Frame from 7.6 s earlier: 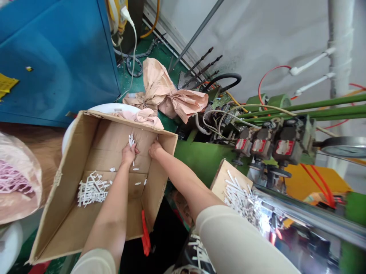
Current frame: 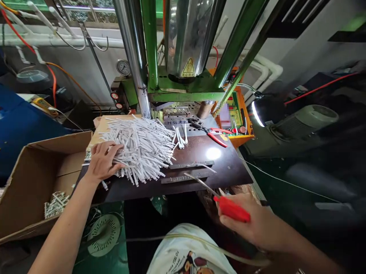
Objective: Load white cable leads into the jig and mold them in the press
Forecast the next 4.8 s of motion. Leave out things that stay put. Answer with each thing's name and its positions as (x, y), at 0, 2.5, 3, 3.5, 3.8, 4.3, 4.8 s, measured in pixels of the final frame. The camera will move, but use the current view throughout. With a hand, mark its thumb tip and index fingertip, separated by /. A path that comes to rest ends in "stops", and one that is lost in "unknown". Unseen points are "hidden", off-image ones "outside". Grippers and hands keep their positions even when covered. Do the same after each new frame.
red air blow gun with metal nozzle: (229, 207) hidden (66, 209) (82, 210) stops
slotted metal jig bar: (184, 166) (184, 166) (184, 166) (184, 166) (190, 169) (192, 166) (192, 166)
white cable lead: hidden hidden hidden hidden hidden (180, 162) (176, 143)
left hand: (125, 164)/(123, 146) (95, 228)/(105, 214) (130, 273)/(130, 267) (143, 263)/(140, 262) (174, 183)/(172, 179) (187, 163)/(187, 164) (187, 166)/(187, 167)

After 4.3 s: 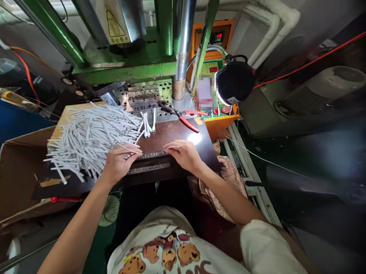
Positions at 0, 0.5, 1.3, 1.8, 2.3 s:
slotted metal jig bar: (153, 155) (154, 155) (148, 103) (147, 99) (145, 95)
white cable lead: (132, 154) (133, 132) (135, 107) stops
white cable lead: hidden (169, 162) (161, 109) (158, 107) (154, 104)
right hand: (164, 150)/(161, 151) (165, 153)/(163, 155) (162, 100)/(159, 97) unknown

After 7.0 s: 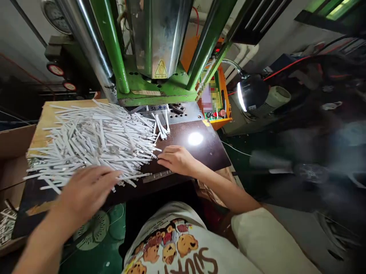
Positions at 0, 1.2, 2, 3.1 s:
slotted metal jig bar: (160, 176) (163, 174) (169, 172) (168, 171)
white cable lead: hidden (135, 142) (163, 187) (168, 179)
right hand: (157, 160)/(159, 159) (177, 172)/(176, 174) (176, 173)/(175, 175) (186, 164)/(184, 166)

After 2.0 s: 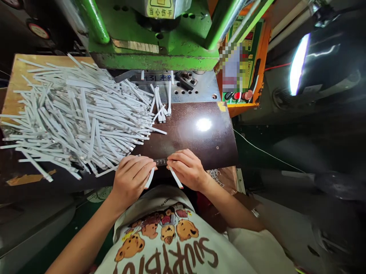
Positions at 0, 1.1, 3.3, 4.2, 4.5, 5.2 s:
slotted metal jig bar: hidden (157, 48) (177, 90) (185, 147) (186, 148) (183, 148)
white cable lead: (142, 75) (142, 75) (159, 106) (165, 130) (170, 133) (183, 121)
white cable lead: (172, 77) (172, 77) (200, 115) (210, 156) (208, 160) (203, 140)
white cable lead: (150, 178) (157, 171) stops
white cable lead: (176, 177) (174, 168) stops
white cable lead: hidden (198, 154) (184, 170) stops
white plastic molding runner: hidden (154, 44) (178, 78) (220, 121) (259, 175) hidden
left hand: (152, 168)/(156, 164) (139, 145)/(137, 150) (147, 106)/(153, 101) (163, 147)/(162, 146) (170, 148)/(170, 141) (180, 124)/(177, 121)
right hand: (168, 165)/(166, 167) (182, 157)/(179, 159) (208, 94)/(194, 83) (234, 117)/(229, 117) (273, 170)/(270, 166) (200, 132)/(198, 128)

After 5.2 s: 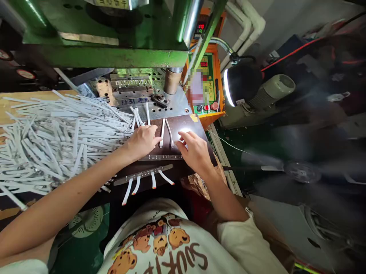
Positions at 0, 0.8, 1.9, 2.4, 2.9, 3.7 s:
slotted metal jig bar: (143, 174) (150, 173) hidden hidden (133, 82) (133, 78)
white cable lead: (177, 149) (171, 131) stops
white cable lead: (137, 185) (142, 185) hidden (129, 93) (124, 92) (125, 97)
white cable lead: (166, 177) (169, 179) hidden (148, 93) (147, 94) (143, 96)
white cable lead: (128, 191) (133, 191) hidden (123, 96) (118, 96) (119, 98)
left hand: (159, 137)/(157, 134) (122, 178)/(125, 174) unknown
right hand: (176, 141)/(174, 138) (161, 141)/(158, 142) unknown

